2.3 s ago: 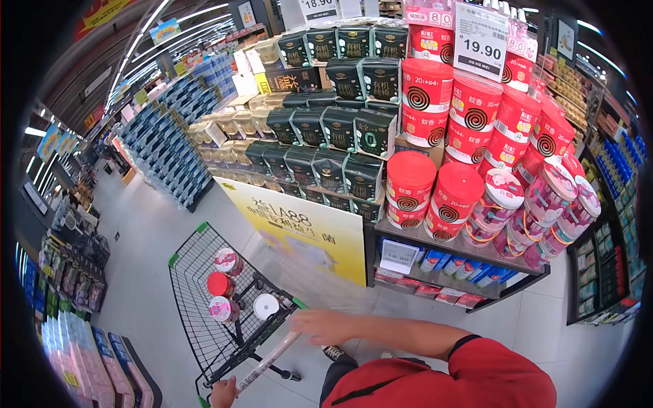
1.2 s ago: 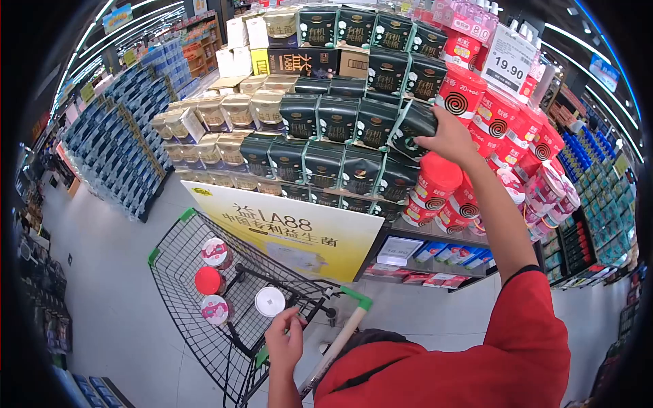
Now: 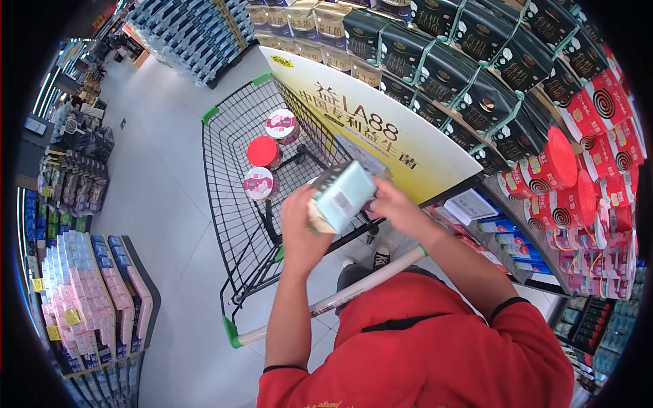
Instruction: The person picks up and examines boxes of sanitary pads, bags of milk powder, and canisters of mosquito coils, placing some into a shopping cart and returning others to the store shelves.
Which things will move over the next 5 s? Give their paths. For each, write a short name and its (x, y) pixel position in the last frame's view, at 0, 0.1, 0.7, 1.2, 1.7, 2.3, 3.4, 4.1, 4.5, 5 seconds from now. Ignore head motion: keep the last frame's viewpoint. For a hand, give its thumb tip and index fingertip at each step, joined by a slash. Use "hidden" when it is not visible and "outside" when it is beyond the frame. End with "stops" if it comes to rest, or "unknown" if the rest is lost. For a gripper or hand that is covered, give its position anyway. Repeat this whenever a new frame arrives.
wire shopping cart with green trim: (276, 199) (276, 199) (302, 177) (290, 186) (290, 186) (290, 186) (290, 186) (291, 182) (288, 183) (265, 185)
dark green sanitary pad pack: (342, 196) (322, 194) (279, 225) (286, 214) (286, 214) (286, 214) hidden (280, 216) (232, 190) (232, 190)
dark green sanitary pad pack: (482, 33) (482, 33) (482, 33) (482, 33) (521, 65) (385, 156) (280, 210) (239, 188) stops
left hand: (330, 222)/(319, 193) (318, 221)/(297, 191) (278, 228)/(265, 211) (298, 206)/(299, 187) (314, 220)/(318, 204) (314, 223)/(318, 193) (281, 227)/(265, 209) (277, 231)/(264, 216) (297, 269)/(280, 247) (328, 278)/(319, 263)
right hand: (373, 205)/(361, 180) (375, 221)/(365, 195) (381, 265)/(380, 254) (514, 122)/(516, 102) (527, 80)/(545, 56) (410, 155)/(405, 147) (352, 235)/(343, 226) (365, 255)/(359, 235) (407, 250)/(404, 233) (374, 236)/(372, 225)

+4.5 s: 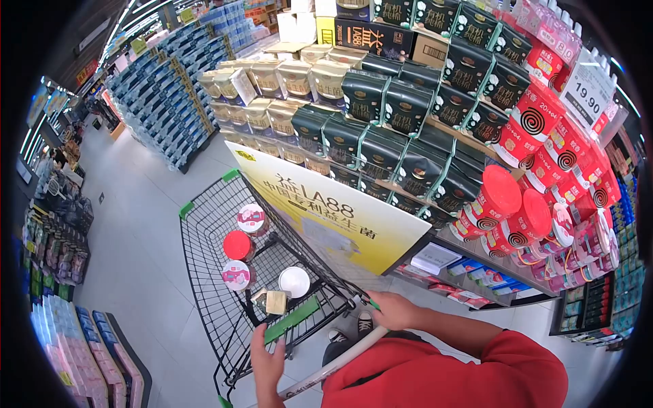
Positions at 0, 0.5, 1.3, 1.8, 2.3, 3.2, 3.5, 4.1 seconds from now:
wire shopping cart with green trim: (263, 270) (243, 274) (209, 259) (187, 237) (174, 218) (176, 220) (181, 228) (184, 272)
gold and navy pad pack: (237, 86) (237, 86) (237, 86) (237, 86) (237, 86) (233, 87) (233, 85) (200, 174)
left hand: (281, 343)/(263, 326) (308, 346)/(298, 335) (255, 311)/(255, 320) (226, 290)/(227, 301) (199, 275)/(199, 285) (196, 294)/(195, 302) (198, 325)/(197, 333) (199, 385)/(173, 382)
right hand: (374, 312)/(369, 299) (343, 306)/(340, 297) (285, 276)/(281, 255) (254, 263)/(243, 241) (226, 257)/(217, 246) (228, 89)/(232, 70) (229, 86)/(231, 66) (194, 154)/(199, 149)

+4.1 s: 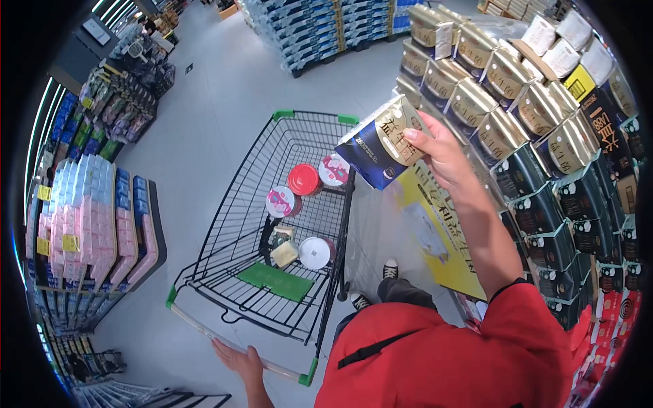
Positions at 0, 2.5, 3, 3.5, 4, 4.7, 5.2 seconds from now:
wire shopping cart with green trim: (284, 224) (276, 270) stops
gold and navy pad pack: (384, 143) (324, 278) stops
gold and navy pad pack: (431, 31) (424, 26) (355, 135) (303, 280) (304, 276) (304, 261) (304, 261)
left hand: (246, 349)/(217, 338) (273, 351)/(255, 349) (300, 313)/(287, 300) (293, 288)/(286, 288) (297, 278)/(286, 285) (284, 282)/(269, 277) (291, 287)/(278, 279)
right hand: (409, 130)/(400, 111) (424, 32)/(433, 19) (358, 133)/(367, 109) (370, 276)/(367, 265) (407, 290)/(405, 283) (554, 121)/(562, 110) (541, 106)/(554, 98)

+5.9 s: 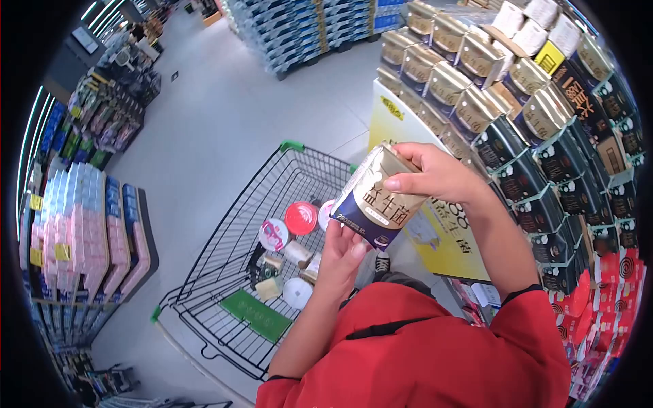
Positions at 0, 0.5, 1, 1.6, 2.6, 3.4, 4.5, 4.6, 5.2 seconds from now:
gold and navy pad pack: (379, 198) (335, 244) (314, 262) (284, 276) hidden hidden hidden hidden hidden
gold and navy pad pack: (545, 115) (545, 115) (545, 115) (545, 115) (545, 115) (539, 108) (351, 248) (335, 259) (310, 269)
left hand: (365, 245)/(356, 204) (325, 261)/(320, 240) (323, 285)/(294, 267) (292, 291)/(273, 285) (299, 263)/(287, 258) (322, 236)/(311, 225) (346, 257)/(346, 245) (329, 266)/(325, 256) (301, 270)/(306, 269)
right hand: (388, 184)/(376, 170) (352, 224)/(343, 219) (324, 258)/(320, 248) (338, 273)/(335, 270) (540, 149)/(546, 131) (538, 115)/(546, 97) (375, 226)/(365, 228) (363, 251)/(359, 246) (382, 263)/(380, 259)

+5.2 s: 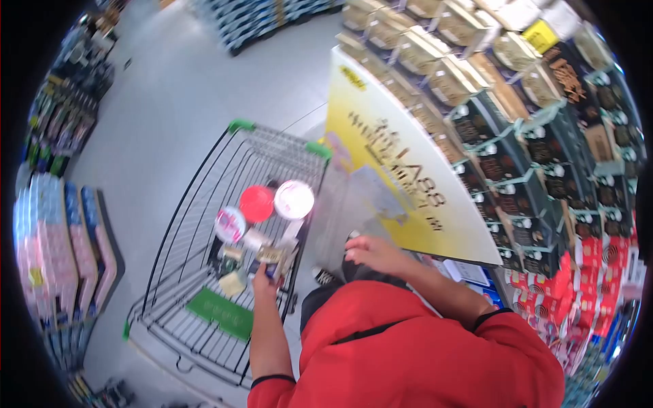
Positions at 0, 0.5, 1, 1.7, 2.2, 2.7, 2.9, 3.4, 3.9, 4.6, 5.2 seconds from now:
gold and navy pad pack: (462, 24) (462, 24) (457, 24) (444, 64) (332, 214) (304, 244) (301, 251) (299, 261) (250, 282) (262, 255) hidden
left hand: (262, 261)/(268, 259) (263, 273)/(257, 273) (249, 276)/(238, 274) (280, 261)/(269, 249) (320, 246)/(307, 215) (298, 272)/(282, 247) (295, 279)/(275, 257) (296, 285)/(274, 265) (245, 288)/(240, 285) (248, 258)/(259, 257) (248, 257)/(253, 256)
right hand: (349, 254)/(346, 248) (387, 224)/(383, 215) (464, 17)/(474, 11) (473, 53)/(466, 44) (352, 182)/(333, 186) (309, 245)/(304, 206) (307, 239)/(302, 215) (307, 252)/(303, 230) (329, 261)/(327, 250) (352, 272)/(348, 260) (410, 271)/(405, 255)

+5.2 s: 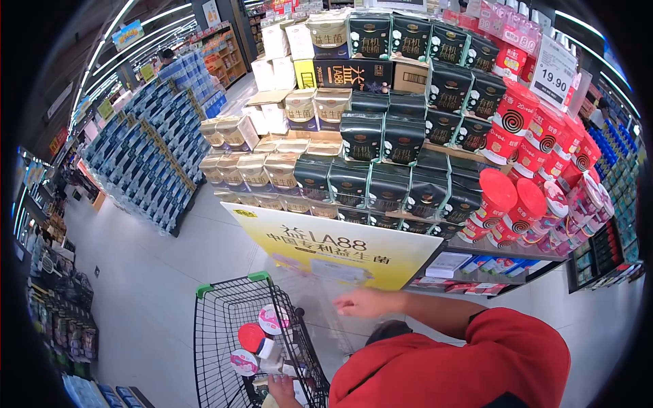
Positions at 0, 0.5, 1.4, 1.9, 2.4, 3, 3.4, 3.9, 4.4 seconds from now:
wire shopping cart with green trim: (250, 352) (250, 352) (250, 352) (250, 352) (250, 352) (250, 352) (250, 352) (250, 352) (256, 365)
dark green sanitary pad pack: (403, 140) (403, 136) (444, 216) (379, 279) (352, 292) (255, 350) (277, 355) stops
left hand: (266, 375)/(273, 375) (275, 369)/(267, 368) (427, 284)/(396, 258) (376, 289)/(365, 282) (352, 301)/(340, 298) (251, 361)/(256, 359) (271, 361)/(278, 364) outside (320, 404)/outside
right hand: (342, 311)/(336, 303) (411, 146)/(410, 121) (469, 225)/(467, 202) (397, 266)/(391, 263) (363, 281)/(361, 274) (350, 298)/(350, 298) (347, 306)/(346, 306) (349, 317)/(347, 316) (351, 293)/(347, 289)

